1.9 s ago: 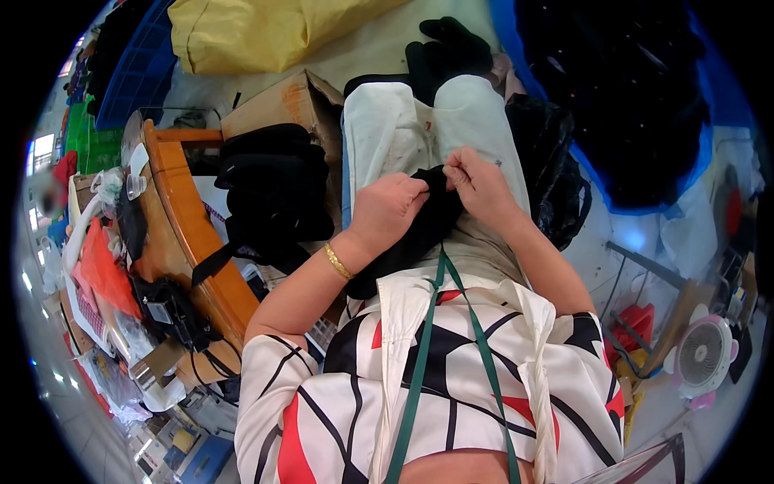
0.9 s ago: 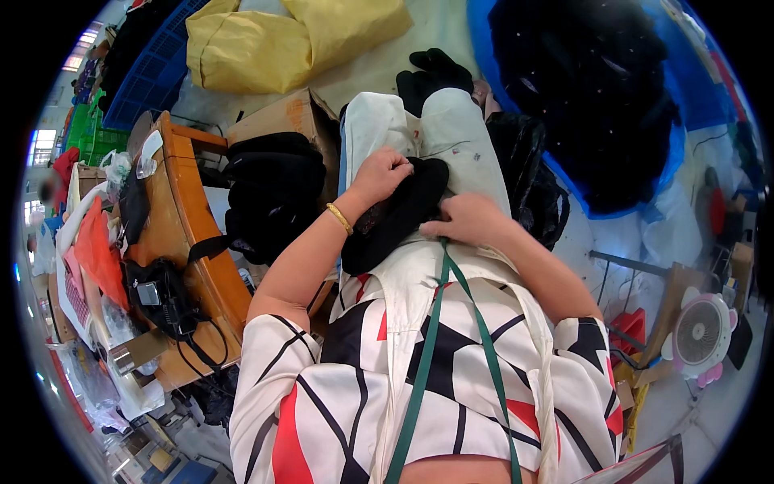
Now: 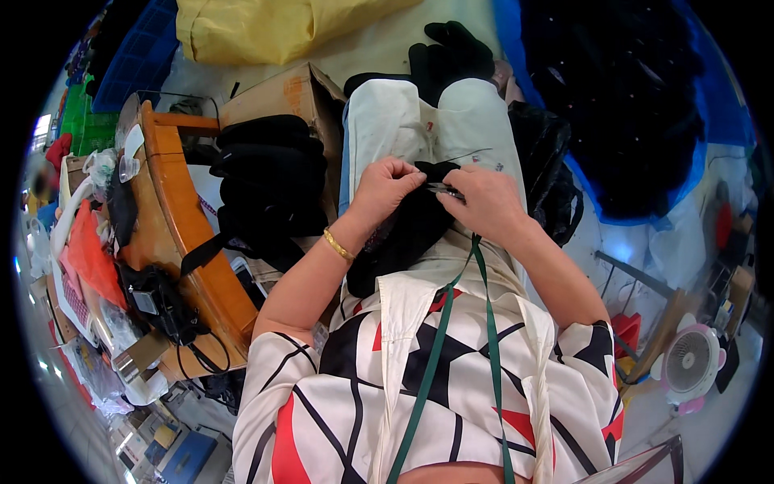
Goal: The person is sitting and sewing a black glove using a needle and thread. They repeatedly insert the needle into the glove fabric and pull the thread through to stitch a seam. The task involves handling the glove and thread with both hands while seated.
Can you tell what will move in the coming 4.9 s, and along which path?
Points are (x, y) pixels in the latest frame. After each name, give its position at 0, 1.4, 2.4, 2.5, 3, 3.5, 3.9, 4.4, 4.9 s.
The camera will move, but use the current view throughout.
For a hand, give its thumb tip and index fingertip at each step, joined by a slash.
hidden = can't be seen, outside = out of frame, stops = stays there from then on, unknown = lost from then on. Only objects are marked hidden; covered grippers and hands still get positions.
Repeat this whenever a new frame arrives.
black cloth shoe: (406, 230) (404, 228) (404, 228) (403, 228) (407, 232) (413, 228) (423, 199) (394, 208) (379, 207)
metal thread snips on green ribbon: (447, 191) (447, 192) (446, 191) (446, 191) (457, 221) (452, 229) stops
sewing needle with black thread: (474, 152) (474, 152) (474, 152) (474, 152) (490, 163) (505, 174) hidden hidden hidden
left hand: (422, 177)/(420, 178) (423, 178)/(421, 180) (423, 178)/(421, 179) (423, 179)/(421, 179) (426, 203)/(423, 200) (425, 207)/(418, 209) (427, 223)/(422, 218) (409, 216)/(403, 214) (401, 233)/(399, 230)
right hand: (446, 197)/(453, 187) (444, 194)/(456, 191) (441, 192)/(454, 190) (441, 192)/(454, 190) (436, 212)/(446, 200) (524, 161)/(522, 166) (462, 185)/(480, 155) (434, 211)/(455, 170) (420, 206)/(430, 211)

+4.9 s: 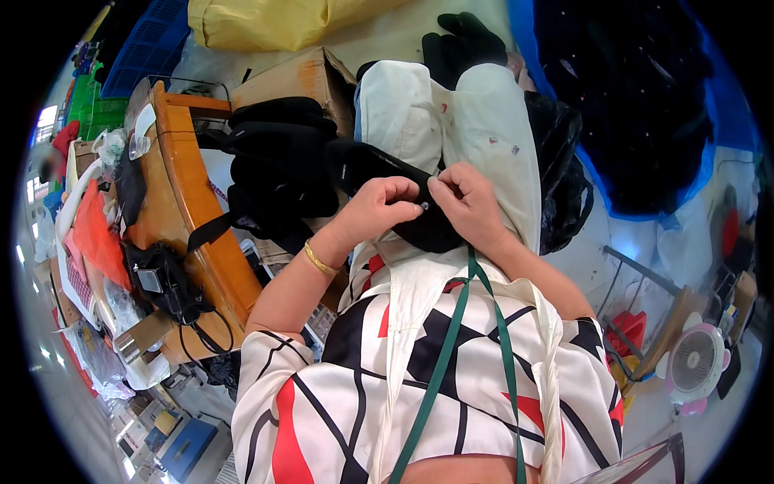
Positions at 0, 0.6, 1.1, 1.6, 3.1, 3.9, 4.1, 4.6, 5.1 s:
black cloth shoe: (393, 184) (389, 186) (396, 177) (411, 170) hidden hidden hidden hidden hidden
sewing needle with black thread: hidden hidden hidden hidden (502, 144) (493, 126) (492, 132) (478, 136) (476, 132)
small black fabric bow: hidden hidden hidden hidden hidden (477, 121) (478, 126) (458, 130) (443, 131)
left hand: (414, 211)/(412, 208) (416, 212)/(406, 213) (429, 207)/(421, 199) (421, 180)/(421, 177) (440, 160)/(431, 154) (434, 168)/(434, 164) (425, 150)/(427, 146) (457, 127)/(453, 122) (409, 95)/(416, 92)
right hand: (434, 184)/(444, 190) (437, 189)/(445, 197) (444, 194)/(450, 188) (450, 192)/(455, 192) (506, 140)/(498, 147) (491, 126)/(486, 132) (493, 132)/(487, 139) (474, 140)/(476, 136) (467, 140)/(471, 139)

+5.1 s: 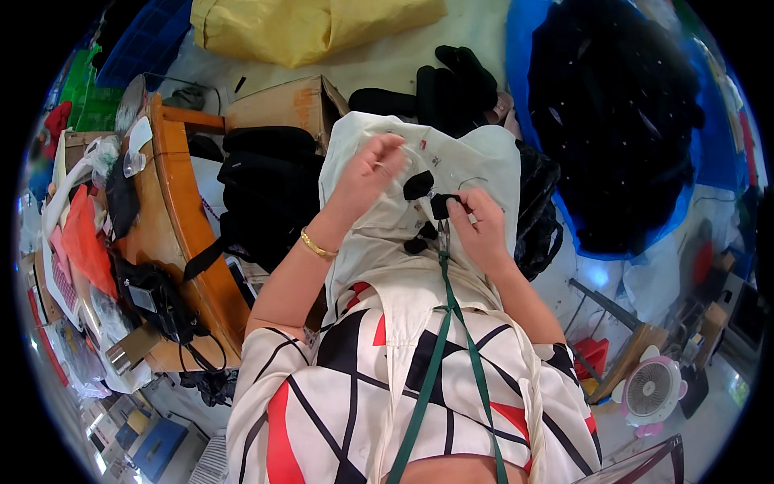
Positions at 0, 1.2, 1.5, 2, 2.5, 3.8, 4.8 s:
sewing needle with black thread: (460, 194) (425, 234) (425, 235) (424, 244) (425, 246) (421, 201) (417, 216)
small black fabric bow: (431, 195) (413, 236) (412, 237) (415, 250) (421, 257) (397, 224) (400, 218)
left hand: (404, 160)/(411, 155) (404, 238)/(417, 226) (404, 240)/(418, 228) (410, 254)/(420, 241) (415, 260)/(423, 248) (395, 225)/(392, 222) (269, 243)/(259, 262)
right hand: (451, 206)/(455, 205) (448, 241)/(437, 234) (447, 243)/(435, 238) (433, 246)/(429, 244) (431, 245)/(423, 229) (428, 212)/(427, 198) (416, 225)/(421, 222)

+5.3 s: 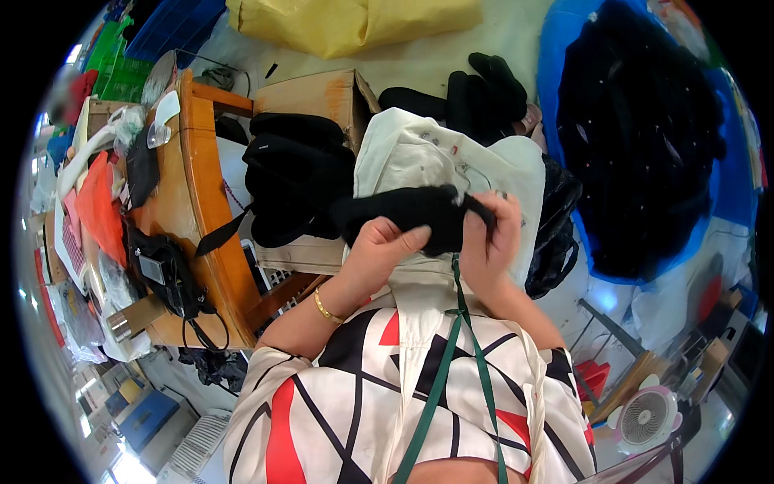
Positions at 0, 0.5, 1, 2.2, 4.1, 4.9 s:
black cloth shoe: (405, 218) (394, 210) (396, 214) (396, 213) (403, 200) (453, 210)
sewing needle with black thread: (469, 194) (406, 211) (455, 224) (414, 213) (450, 219) (513, 235)
left hand: (417, 226)/(414, 236) (409, 220)/(410, 209) (405, 204)/(410, 197) (407, 207)/(409, 199) (443, 231)/(436, 234) (449, 235)/(440, 227)
right hand: (467, 208)/(475, 200) (411, 231)/(415, 224) (459, 225)/(453, 228) (429, 224)/(425, 218) (456, 220)/(461, 216) (533, 217)/(526, 222)

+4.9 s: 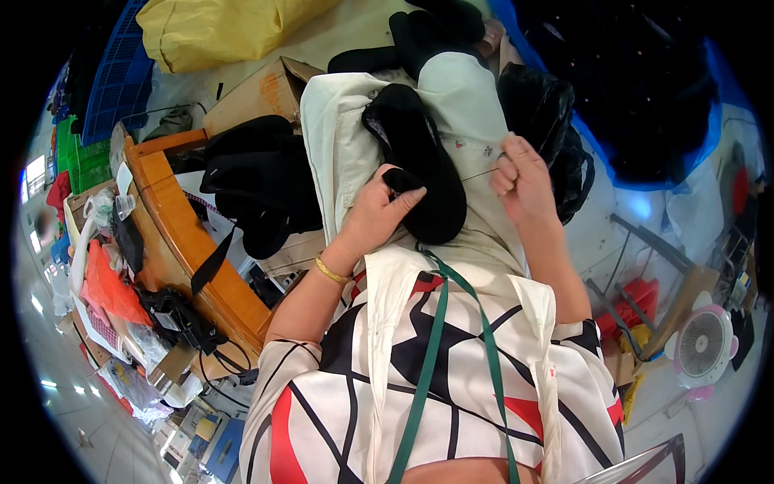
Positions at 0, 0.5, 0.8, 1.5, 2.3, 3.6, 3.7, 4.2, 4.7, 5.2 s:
black cloth shoe: (417, 160) (410, 156) (410, 156) (410, 156) (409, 155) (407, 159) (407, 159) (399, 165) stops
sewing needle with black thread: (496, 167) (437, 191) (416, 197) (426, 203) (431, 201) hidden hidden (403, 206) (434, 219) (426, 214)
small black fabric bow: (402, 181) (402, 202) (403, 204) (417, 203) (427, 199) (426, 205) (425, 204) (401, 207) (399, 233) (403, 230)
left hand: (419, 190)/(408, 184) (394, 191)/(403, 192) (395, 191)/(406, 194) (408, 199)/(411, 193) (426, 205)/(425, 198) (428, 206)/(428, 201) (424, 207)/(423, 200) (405, 212)/(404, 205) (397, 236)/(398, 224) (391, 233)/(402, 222)
right hand: (513, 139)/(506, 147) (448, 200)/(443, 197) (436, 207)/(431, 199) (438, 209)/(436, 208) (438, 206)/(437, 205) (447, 179)/(433, 168) (440, 184)/(435, 176) (416, 205)/(415, 200) (446, 205)/(446, 220) (437, 219)/(434, 217)

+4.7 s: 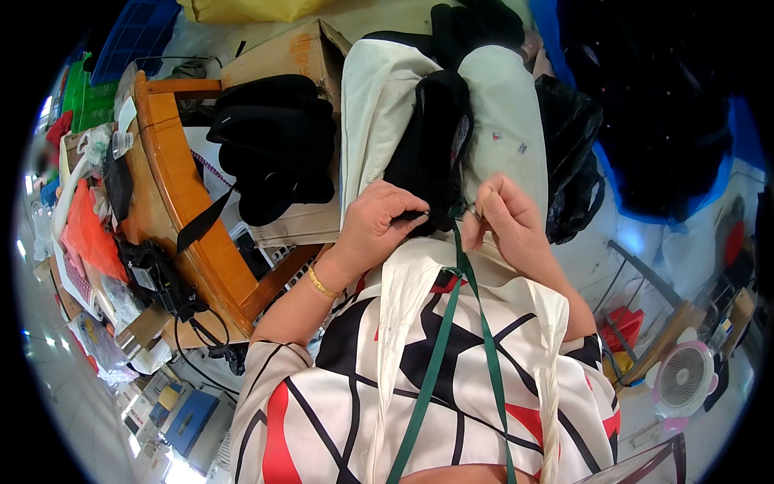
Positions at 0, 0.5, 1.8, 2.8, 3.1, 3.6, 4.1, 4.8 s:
sewing needle with black thread: (469, 206) (458, 201) (432, 200) (417, 191) (451, 144) (436, 200) (432, 203) (429, 200)
right hand: (486, 193)/(481, 209) (469, 207)/(465, 205) (447, 205)/(441, 199) (420, 185)/(426, 182) (459, 136)/(457, 154) (453, 207)/(449, 200) (453, 213)/(445, 204) (437, 208)/(442, 203)

